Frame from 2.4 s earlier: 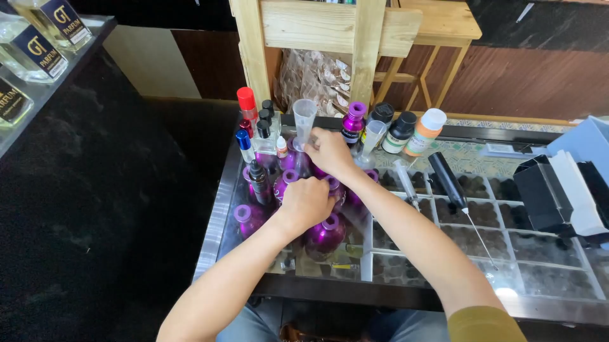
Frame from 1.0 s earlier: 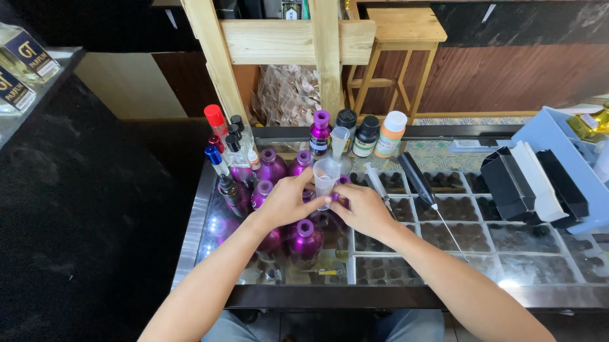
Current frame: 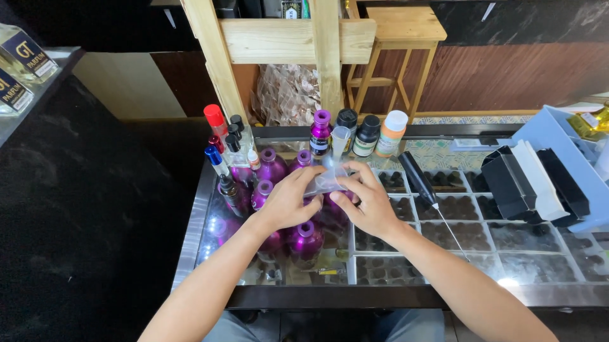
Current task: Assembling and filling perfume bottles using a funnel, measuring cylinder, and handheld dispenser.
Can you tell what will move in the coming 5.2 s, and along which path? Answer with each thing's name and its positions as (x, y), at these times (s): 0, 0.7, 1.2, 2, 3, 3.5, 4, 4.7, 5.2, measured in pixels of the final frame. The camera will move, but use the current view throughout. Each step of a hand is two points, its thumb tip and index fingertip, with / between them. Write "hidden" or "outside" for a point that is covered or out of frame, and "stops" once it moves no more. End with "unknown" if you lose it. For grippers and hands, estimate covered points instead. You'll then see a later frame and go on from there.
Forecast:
large clear conical measuring cup: (326, 181) (327, 184) (321, 184) (315, 168) (330, 164) (330, 164) (330, 164) (327, 165) (323, 167)
tiny clear funnel: hidden hidden hidden (346, 166) (335, 188) (308, 181) (287, 168) (278, 159) (277, 158)
left hand: (318, 199)/(327, 172) (324, 201)/(328, 177) (311, 195)/(315, 174) (321, 182)/(308, 161) (325, 195)/(311, 175) (317, 188)/(313, 182) (293, 173)/(288, 168) (300, 178)/(283, 167) (320, 193)/(316, 170)
right hand: (330, 193)/(332, 182) (331, 198)/(322, 188) (325, 202)/(329, 190) (357, 166)/(355, 161) (346, 184)/(336, 182) (343, 184)/(337, 186) (335, 197)/(332, 194) (330, 196)/(323, 191) (342, 183)/(337, 177)

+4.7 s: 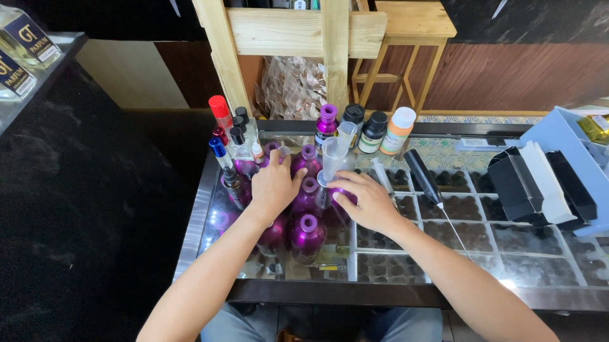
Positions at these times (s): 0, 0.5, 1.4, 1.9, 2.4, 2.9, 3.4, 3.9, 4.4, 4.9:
large clear conical measuring cup: (333, 160) (329, 162) (332, 168) (336, 173) (337, 173) (340, 175) (336, 178) stops
small clear conical measuring cup: (347, 135) (347, 135) (326, 147) (323, 153) (318, 158) (312, 152) (314, 150) (318, 153) stops
left hand: (305, 173)/(288, 161) (324, 188)/(322, 165) (327, 191)/(323, 173) (320, 193)/(319, 184) (320, 174)/(318, 155) (316, 164)/(307, 148) (309, 159)/(308, 146) stops
right hand: (335, 191)/(328, 186) (347, 179)/(343, 173) (345, 192)/(340, 180) (327, 193)/(330, 173) (330, 195)/(331, 170) (335, 195)/(336, 181) (331, 200)/(336, 192) stops

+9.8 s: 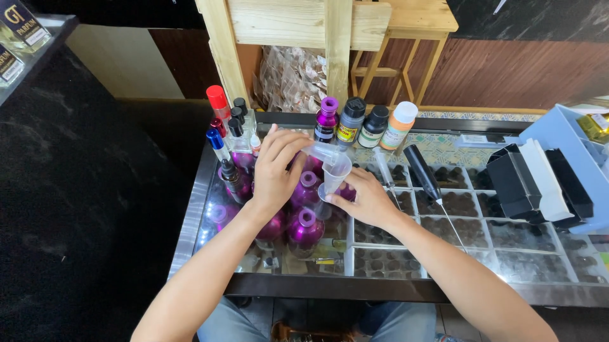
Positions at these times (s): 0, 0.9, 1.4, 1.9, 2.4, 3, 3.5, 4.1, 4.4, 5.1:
small clear conical measuring cup: (323, 152) (322, 152) (322, 152) (323, 152) (324, 153) (324, 153) (324, 154) (327, 155) (326, 155) (301, 139)
left hand: (306, 149)/(313, 141) (307, 148)/(313, 141) (307, 148)/(314, 141) (305, 147)/(313, 141) (305, 147)/(313, 141) (305, 148)/(313, 141) (306, 148)/(314, 141) (305, 147)/(314, 141) (307, 148)/(315, 141) (305, 154)/(298, 137)

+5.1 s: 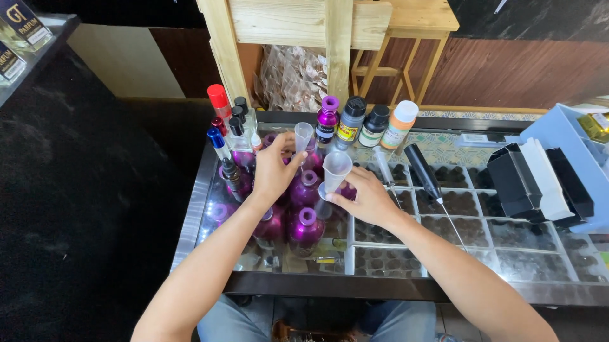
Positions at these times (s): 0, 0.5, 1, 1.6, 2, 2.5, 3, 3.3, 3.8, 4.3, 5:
large clear conical measuring cup: (335, 173) (335, 173) (336, 173) (332, 175) (331, 174) (320, 160) (313, 153) (313, 152) (324, 154) (340, 142) (343, 141)
small clear conical measuring cup: (302, 139) (298, 140) (293, 129) stops
left hand: (306, 153)/(299, 136) (301, 172)/(300, 171) (299, 168)/(298, 160) (325, 200)/(328, 184) (325, 196)/(327, 184) (316, 185)/(311, 175) (308, 178)/(303, 169) (309, 178)/(304, 169) (313, 183)/(316, 169) (319, 209)/(301, 207) (310, 225)/(292, 217)
right hand: (328, 197)/(336, 188) (328, 198)/(335, 188) (328, 198)/(335, 188) (332, 197)/(334, 188) (330, 198)/(336, 189) (331, 194)/(333, 182) (341, 164)/(354, 125) (344, 149)/(359, 105) (319, 178)/(327, 172) (334, 175)/(342, 176) (263, 157)/(263, 148)

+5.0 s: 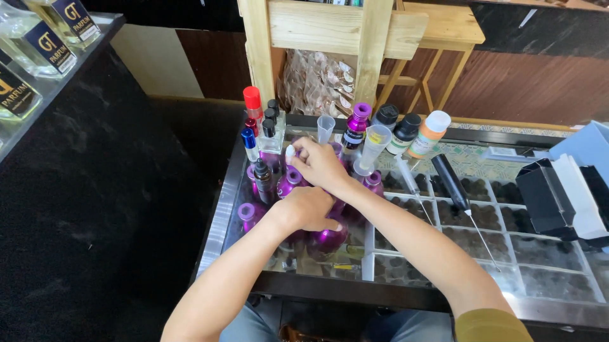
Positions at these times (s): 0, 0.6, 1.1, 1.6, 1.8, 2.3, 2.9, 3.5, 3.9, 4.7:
small dropper bottle with orange label: (291, 161) (358, 188) (360, 187) (361, 187) (361, 189) (360, 190) (360, 189) (359, 186) (361, 185) (354, 169)
small white dropper cap: (290, 150) (360, 176) (356, 176) (360, 176) (359, 178) (357, 179) (358, 179) (344, 160) (332, 172) hidden
left hand: (337, 230)/(318, 222) (350, 181)/(338, 179) (363, 180)/(369, 172) (363, 182)/(369, 163) (366, 189)/(362, 165) (365, 189)/(364, 166) (366, 190)/(363, 169) (351, 170)/(352, 157) (333, 176)/(342, 168) (362, 174)/(360, 166)
right hand: (292, 161)/(293, 151) (360, 186)/(356, 181) (364, 189)/(354, 183) (363, 191)/(355, 181) (363, 193)/(355, 182) (361, 196)/(355, 183) (361, 196)/(355, 184) (360, 196)/(356, 186) (361, 195)/(357, 184) (368, 183)/(373, 180)

